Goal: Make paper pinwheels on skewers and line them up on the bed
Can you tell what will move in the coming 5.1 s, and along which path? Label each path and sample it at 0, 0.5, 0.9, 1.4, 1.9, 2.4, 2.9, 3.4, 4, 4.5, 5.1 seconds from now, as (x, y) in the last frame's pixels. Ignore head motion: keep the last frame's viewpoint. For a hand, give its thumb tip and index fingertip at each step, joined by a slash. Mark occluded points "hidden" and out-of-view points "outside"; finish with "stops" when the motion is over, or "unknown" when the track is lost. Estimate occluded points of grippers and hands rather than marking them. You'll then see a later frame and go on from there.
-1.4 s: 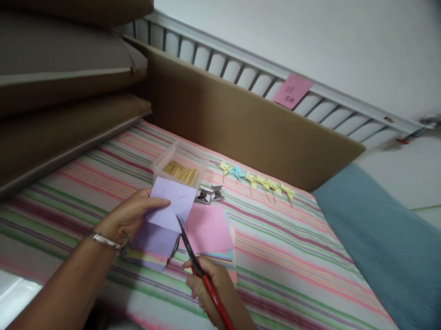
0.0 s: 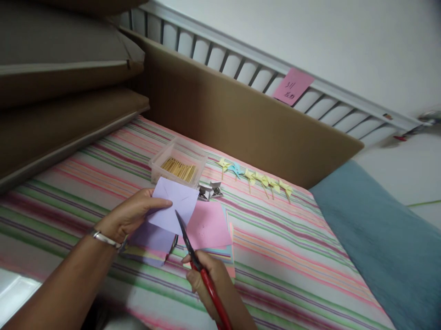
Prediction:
red-handled scissors: (197, 264) (196, 264) (193, 264) (225, 249) (248, 239) (228, 243) (195, 265) (195, 263) (194, 263) (204, 272) (232, 245)
lavender paper square with diagonal slits: (174, 204) (172, 205) (169, 206) (169, 208) (217, 238) (190, 205) (168, 200) (174, 205) (174, 206) (164, 199) (204, 247)
left hand: (175, 204)/(180, 202) (175, 204)/(177, 203) (174, 206)/(176, 203) (171, 210)/(174, 207) (209, 226)/(208, 226) (195, 207)/(193, 202) (171, 202)/(172, 198) (177, 206)/(179, 203) (176, 206)/(179, 202) (168, 200)/(169, 197) (206, 243)/(207, 242)
right hand: (185, 273)/(181, 266) (181, 271)/(181, 268) (180, 271)/(179, 270) (215, 262)/(211, 243) (234, 242)/(237, 228) (212, 244)/(214, 230) (182, 273)/(181, 267) (181, 270)/(181, 265) (181, 270)/(180, 268) (202, 286)/(193, 278) (216, 252)/(218, 234)

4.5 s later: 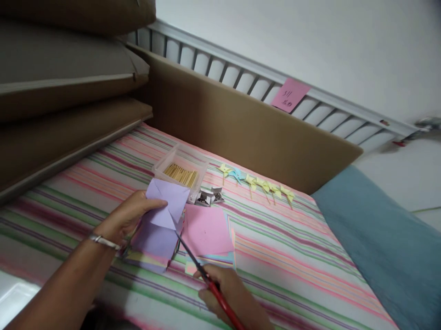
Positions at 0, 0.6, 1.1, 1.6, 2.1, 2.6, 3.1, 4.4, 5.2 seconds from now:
red-handled scissors: (207, 279) (234, 251) (239, 245) (202, 266) (199, 278) outside hidden hidden hidden
lavender paper square with diagonal slits: (167, 204) (206, 252) (211, 230) (173, 204) (169, 211) outside hidden hidden hidden
left hand: (171, 205)/(172, 202) (208, 248)/(209, 248) (218, 233)/(218, 229) (178, 206)/(178, 201) (173, 215)/(176, 208) outside unknown
right hand: (204, 292)/(196, 285) (218, 258)/(220, 239) (224, 244)/(229, 232) (188, 275)/(187, 265) (184, 289)/(184, 280) unknown

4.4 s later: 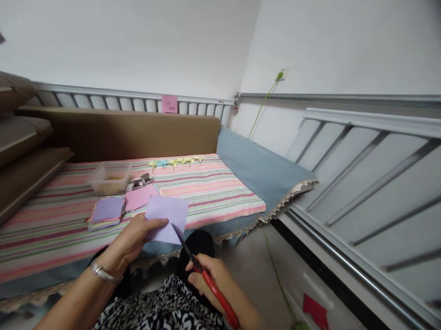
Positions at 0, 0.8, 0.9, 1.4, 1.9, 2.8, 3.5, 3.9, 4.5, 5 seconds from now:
red-handled scissors: (198, 265) (202, 267) (201, 268) (203, 269) (209, 232) (201, 226) (196, 266) (193, 262) stops
lavender paper square with diagonal slits: (168, 220) (174, 220) (173, 221) (170, 219) (185, 249) (174, 223) (162, 220) stops
left hand: (171, 221)/(168, 221) (178, 221)/(175, 221) (177, 221)/(174, 222) (173, 220)/(171, 220) (184, 249)/(188, 247) (174, 223)/(175, 222) (163, 220)/(163, 220) stops
right hand: (185, 277)/(186, 273) (191, 277)/(191, 273) (190, 277)/(190, 274) (200, 282)/(194, 273) (199, 244)/(198, 222) (189, 234)/(191, 221) (186, 276)/(187, 275) (181, 270)/(182, 270) (177, 268)/(180, 268) (179, 270)/(182, 271)

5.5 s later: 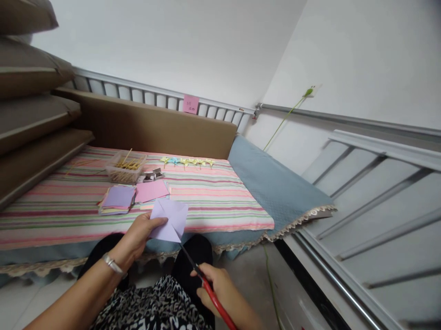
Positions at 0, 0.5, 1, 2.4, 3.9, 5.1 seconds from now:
red-handled scissors: (200, 273) (193, 228) (185, 220) (171, 266) (184, 221) (178, 266)
lavender paper square with diagonal slits: (169, 220) (167, 249) (160, 223) (142, 225) (160, 225) (142, 225)
left hand: (170, 219)/(169, 218) (167, 247)/(171, 245) (157, 227)/(160, 223) (143, 225)/(146, 222) (153, 227)/(157, 223) (142, 226)/(145, 222)
right hand: (201, 293)/(192, 280) (185, 241)/(184, 220) (171, 227)/(176, 213) (160, 276)/(160, 275) (170, 228)/(175, 213) (167, 277)/(167, 273)

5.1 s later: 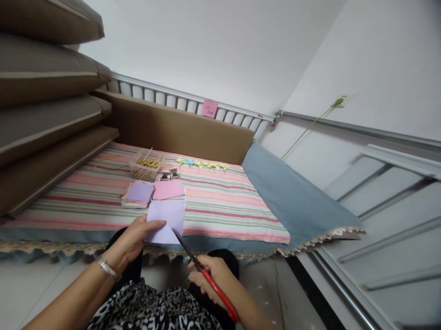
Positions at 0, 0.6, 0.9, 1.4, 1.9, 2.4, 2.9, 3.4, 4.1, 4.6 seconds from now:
red-handled scissors: (199, 266) (198, 263) (197, 263) (198, 265) (197, 222) (177, 193) stops
lavender paper square with diagonal slits: (166, 221) (168, 222) (168, 222) (163, 220) (148, 210) (153, 206) (163, 217) (163, 204) (157, 209) (160, 211)
left hand: (167, 222)/(169, 219) (170, 223)/(171, 221) (171, 223)/(171, 219) (164, 220)/(165, 217) (152, 210)/(152, 208) (156, 204)/(157, 203) (164, 219)/(167, 220) (130, 208)/(142, 210) (156, 212)/(157, 207) (162, 209)/(162, 206)
right hand: (189, 275)/(187, 271) (187, 274)/(186, 269) (186, 273)/(187, 269) (199, 281)/(191, 270) (197, 229)/(196, 219) (179, 195)/(177, 190) (166, 209)/(163, 206) (174, 203)/(168, 202) (171, 225)/(162, 224) (169, 222)/(164, 223)

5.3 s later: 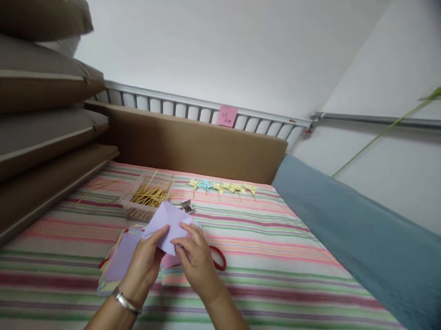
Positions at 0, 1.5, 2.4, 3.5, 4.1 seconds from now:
lavender paper square with diagonal slits: (169, 225) (182, 225) (187, 237) (168, 222) (179, 231)
left hand: (171, 228)/(168, 220) (184, 222)/(184, 221) (189, 236)/(188, 232) (171, 221)/(170, 222) (182, 232)/(182, 233)
right hand: (181, 248)/(171, 243) (185, 229)/(185, 230) (190, 239)/(191, 218) (185, 237)/(178, 233) (182, 236)/(182, 236)

